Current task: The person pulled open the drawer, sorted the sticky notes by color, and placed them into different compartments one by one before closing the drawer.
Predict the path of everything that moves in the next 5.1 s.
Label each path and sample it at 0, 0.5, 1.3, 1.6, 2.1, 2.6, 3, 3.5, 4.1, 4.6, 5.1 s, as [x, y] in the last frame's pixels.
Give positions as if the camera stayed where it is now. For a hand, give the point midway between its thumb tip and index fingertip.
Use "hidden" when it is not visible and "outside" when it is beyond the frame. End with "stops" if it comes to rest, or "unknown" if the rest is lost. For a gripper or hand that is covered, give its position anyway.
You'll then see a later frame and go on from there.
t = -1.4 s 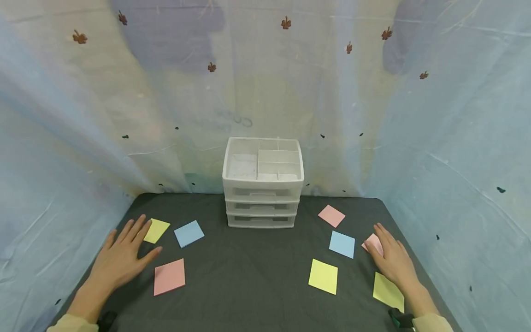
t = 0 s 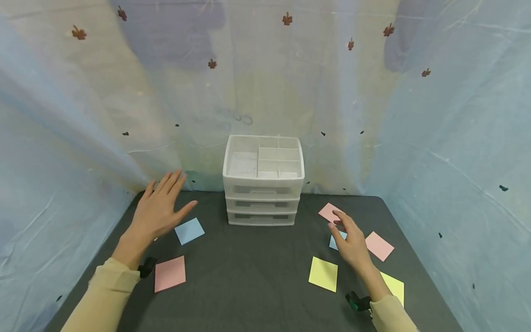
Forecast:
left hand: [186, 189] [204, 177] [232, 162] stops
right hand: [329, 218] [311, 218] [289, 213] [281, 208] [267, 203] [263, 199] [262, 197] [262, 194] [264, 194] [263, 198] [263, 205]

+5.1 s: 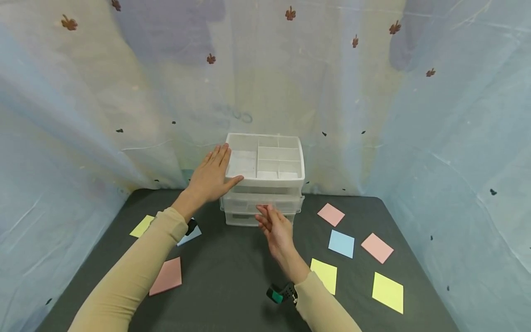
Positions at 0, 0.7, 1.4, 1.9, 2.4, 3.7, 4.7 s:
clear plastic drawer: [262, 202] [261, 212] [261, 219] stops
right hand: [262, 205] [262, 217] [262, 228] [261, 230] [278, 237] [324, 254] [321, 271]

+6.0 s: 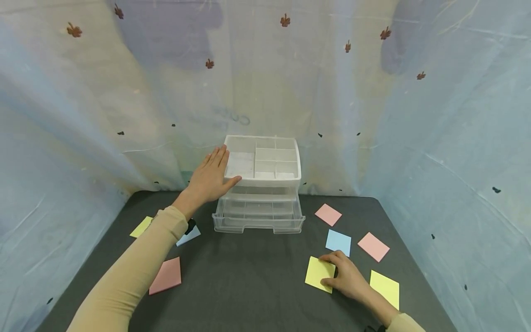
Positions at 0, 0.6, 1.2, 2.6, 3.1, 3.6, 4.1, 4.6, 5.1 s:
yellow sticky note pad: [320, 275] [321, 276] [322, 276] [323, 264] [329, 242] [330, 222] [327, 209] [314, 202] [298, 200]
right hand: [317, 271] [319, 270] [321, 270] [323, 253] [333, 232] [336, 214] [333, 201] [321, 194] [304, 192]

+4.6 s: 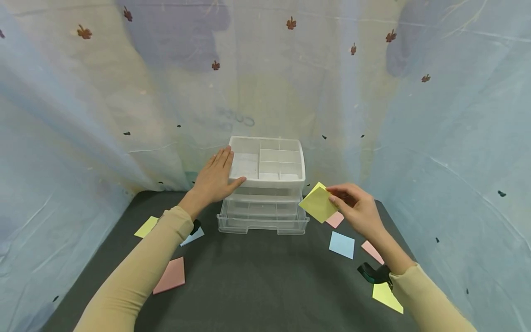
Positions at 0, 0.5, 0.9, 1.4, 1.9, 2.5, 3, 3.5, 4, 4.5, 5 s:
yellow sticky note pad: [319, 203] [303, 201] [287, 198] [265, 200] [250, 205] [241, 210] [240, 213] stops
right hand: [326, 195] [309, 193] [292, 190] [267, 193] [249, 196] [238, 197] [234, 199] [236, 203] [235, 207] [236, 203] [250, 195]

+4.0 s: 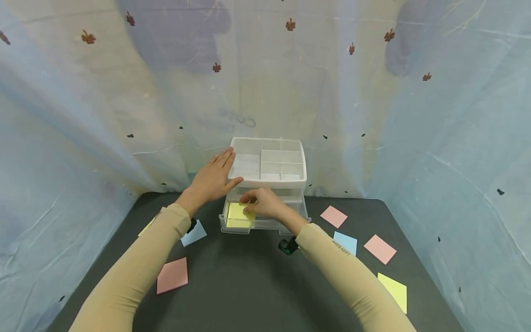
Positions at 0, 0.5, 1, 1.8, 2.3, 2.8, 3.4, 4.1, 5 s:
right hand: [237, 207] [238, 203] [252, 195] [315, 195] [357, 205] [382, 231] [387, 267] [385, 286] [386, 286]

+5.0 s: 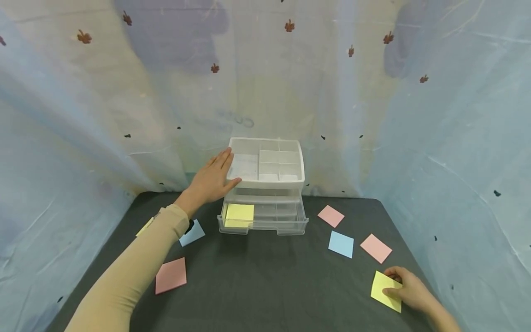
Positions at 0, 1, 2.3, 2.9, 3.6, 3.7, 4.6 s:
yellow sticky note pad: [387, 291] [389, 290] [377, 262] [359, 243] [333, 222] [329, 220] [302, 202]
right hand: [381, 284] [385, 280] [372, 249] [356, 231] [331, 210] [328, 208] [299, 191]

